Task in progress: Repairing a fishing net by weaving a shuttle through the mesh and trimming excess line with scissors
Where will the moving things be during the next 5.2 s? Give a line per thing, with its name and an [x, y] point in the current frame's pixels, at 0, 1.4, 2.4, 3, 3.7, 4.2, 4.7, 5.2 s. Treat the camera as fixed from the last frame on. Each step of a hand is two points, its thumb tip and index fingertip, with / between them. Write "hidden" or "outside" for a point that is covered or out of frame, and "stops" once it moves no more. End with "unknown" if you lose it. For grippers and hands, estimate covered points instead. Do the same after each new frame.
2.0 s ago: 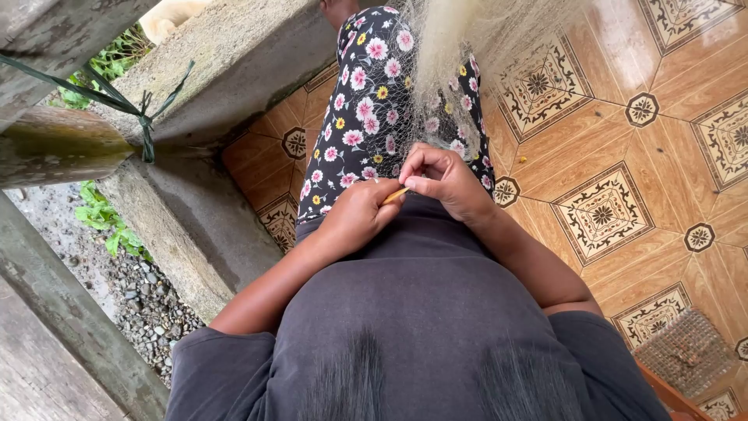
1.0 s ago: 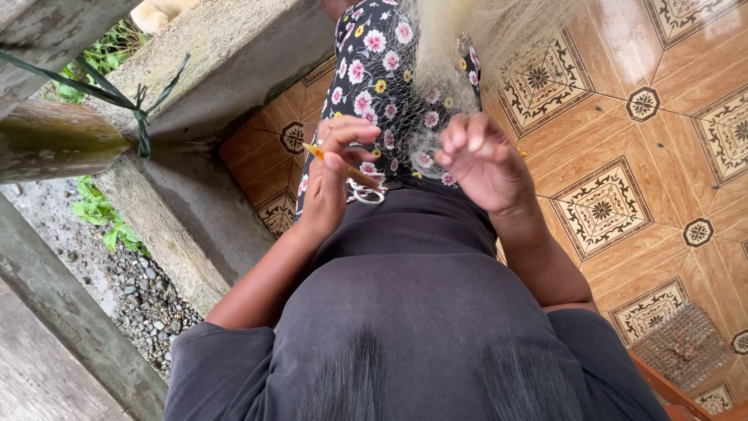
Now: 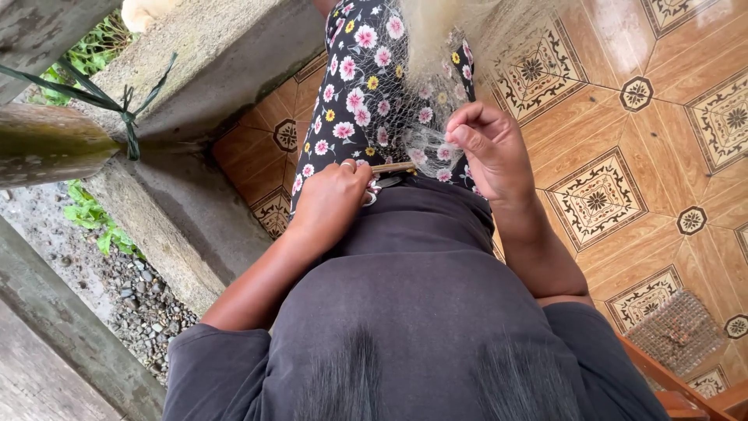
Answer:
small white-handled scissors: [373, 187] [387, 188] [397, 163] stops
pale nylon fishing net: [435, 61] [443, 46] stops
left hand: [361, 201]/[358, 183] [400, 223]/[394, 171] [394, 176]/[396, 143] [396, 170]/[398, 146] [392, 167]/[402, 149] [393, 169]/[403, 149] [393, 169]/[403, 149] [392, 170]/[401, 155]
right hand: [450, 131]/[452, 129] [439, 132]/[440, 129] [433, 144]/[435, 139] [428, 154]/[436, 152] [430, 153]/[438, 153] [431, 152]/[441, 152] [433, 150]/[441, 150] [434, 146]/[441, 144]

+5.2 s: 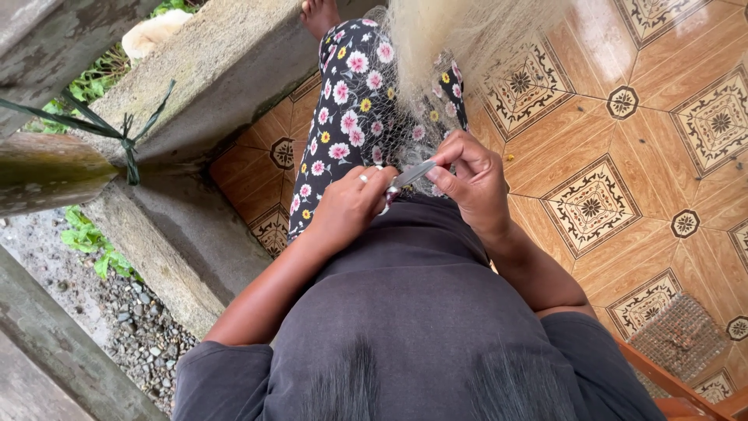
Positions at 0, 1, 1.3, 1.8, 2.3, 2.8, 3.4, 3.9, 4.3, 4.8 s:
yellow netting shuttle: [394, 195] [394, 195] [394, 195] [394, 195] [403, 191] [367, 259] [330, 233] [382, 166] [341, 163] [313, 174]
small white-handled scissors: [395, 185] [377, 200] [376, 191] hidden hidden hidden [361, 209] stops
pale nylon fishing net: [425, 72] [426, 76] [430, 64] [434, 60] [433, 78] [431, 78] [431, 79] [427, 76] [422, 81] [407, 87]
left hand: [386, 191]/[394, 176] [364, 199]/[362, 208] [366, 185]/[371, 193] [383, 177]/[383, 177] [381, 179]/[379, 181] [350, 237]/[371, 232] [306, 205]/[342, 191] [404, 165]/[412, 151] [364, 162]/[360, 169] [356, 168]/[356, 177]
right hand: [425, 168]/[432, 165] [452, 135]/[455, 134] [445, 143]/[445, 141] [456, 141]/[456, 138] [460, 133]/[460, 130] [455, 135]/[455, 134] [434, 156]/[434, 155] [419, 187]/[418, 183] [419, 181]/[419, 163] [387, 166]/[391, 140]

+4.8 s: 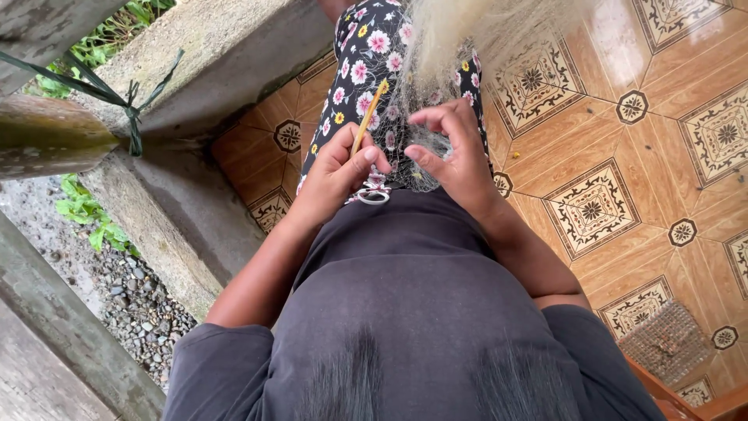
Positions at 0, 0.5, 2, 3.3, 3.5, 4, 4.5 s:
yellow netting shuttle: [360, 136] [362, 118] [357, 88] [353, 86] [353, 87] [340, 102] [399, 172]
pale nylon fishing net: [435, 66] [439, 71] [445, 68] [450, 70] [449, 70] [445, 68] [451, 65]
left hand: [376, 148]/[374, 157] [375, 129]/[375, 135] [369, 98]/[371, 103] [366, 98]/[367, 103] [367, 98]/[369, 102] [344, 111]/[354, 86] [397, 178]/[402, 163]
right hand: [407, 148]/[412, 122] [467, 130]/[474, 131] [446, 123]/[440, 141] [452, 144]/[423, 137] [428, 156]/[418, 144] [431, 157]/[428, 153] [443, 155]/[440, 150]

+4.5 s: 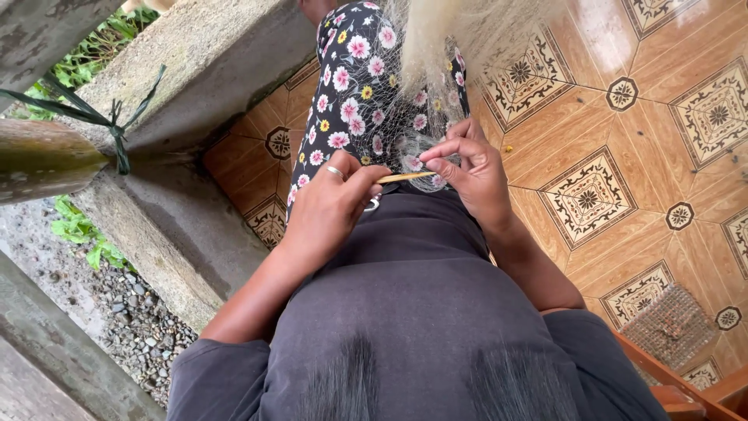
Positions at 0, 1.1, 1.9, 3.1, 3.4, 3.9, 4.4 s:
yellow netting shuttle: [383, 180] [393, 167] [426, 161] [391, 187] [388, 207] [417, 259] [420, 266]
left hand: [381, 187]/[386, 171] [389, 177]/[389, 163] [418, 164]/[422, 154] [388, 194]/[388, 184] [405, 224]/[403, 180] [436, 257]/[431, 253] [442, 265]/[437, 260]
right hand: [427, 160]/[424, 155] [422, 162]/[420, 150] [413, 170]/[421, 165] [417, 178]/[415, 169] [420, 179]/[415, 170] [429, 182]/[421, 173] [426, 187]/[420, 175]

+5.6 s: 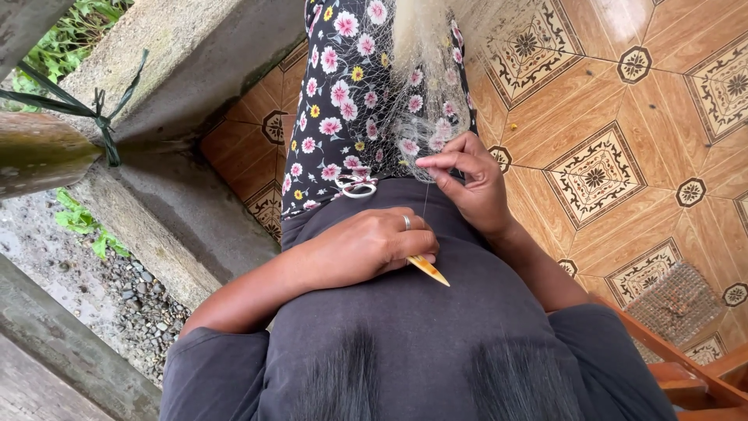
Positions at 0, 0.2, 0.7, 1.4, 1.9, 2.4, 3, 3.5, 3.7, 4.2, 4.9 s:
yellow netting shuttle: [415, 260] [416, 260] [418, 261] [378, 191] [364, 135] [336, 129] [336, 120] [386, 162] [385, 182] [395, 181] [404, 178]
left hand: [426, 259]/[433, 252] [424, 261]/[430, 254] [425, 261]/[430, 256] [397, 193]/[405, 189] [405, 157]/[397, 142] [372, 138]/[365, 137] [370, 127]/[363, 129] [369, 166]/[383, 154] [383, 187]/[386, 178] [392, 189]/[388, 181] [407, 188]/[404, 174]
right hand: [428, 171]/[421, 159] [434, 171]/[422, 159] [443, 168]/[425, 171] [430, 176]/[426, 173] [427, 170]/[423, 166] [427, 166]/[421, 163] [432, 167]/[424, 165] [427, 174]/[423, 169] [426, 178]/[423, 173] [427, 184]/[425, 179] [430, 184]/[428, 180]

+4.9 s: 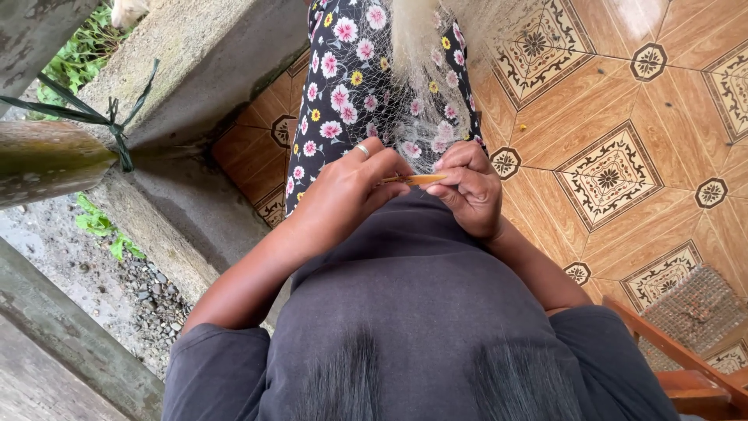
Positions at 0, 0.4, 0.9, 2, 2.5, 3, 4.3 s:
yellow netting shuttle: [403, 180] [420, 173] [435, 175] [504, 246] [401, 245] [355, 253] [435, 283]
left hand: [406, 191]/[403, 176] [432, 186]/[418, 163] [454, 184]/[457, 154] [550, 294]/[542, 280] [433, 251]/[439, 211] [357, 240]/[391, 222] [442, 284]/[450, 279]
right hand: [431, 186]/[429, 182] [439, 182]/[438, 176] [439, 184]/[436, 172] [431, 181]/[434, 173] [443, 171]/[436, 170] [440, 164]/[436, 166] [443, 159]/[433, 161]

